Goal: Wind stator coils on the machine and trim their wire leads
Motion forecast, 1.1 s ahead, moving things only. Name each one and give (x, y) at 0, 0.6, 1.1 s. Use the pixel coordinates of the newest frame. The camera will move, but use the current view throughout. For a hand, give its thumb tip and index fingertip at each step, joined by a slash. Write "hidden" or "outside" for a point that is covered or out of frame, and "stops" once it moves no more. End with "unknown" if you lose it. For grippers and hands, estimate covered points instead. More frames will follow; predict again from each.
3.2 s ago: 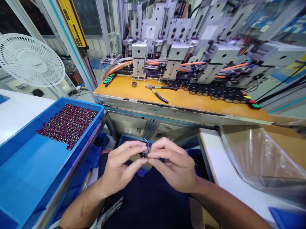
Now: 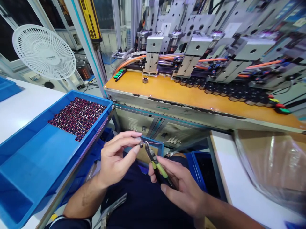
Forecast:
green and black wire cutters: (157, 166) (166, 164) (170, 173)
left hand: (138, 148)/(142, 144) (140, 154)/(135, 147) (139, 157)/(135, 141)
right hand: (160, 183)/(151, 155) (164, 176)/(156, 166) (180, 195)/(171, 166)

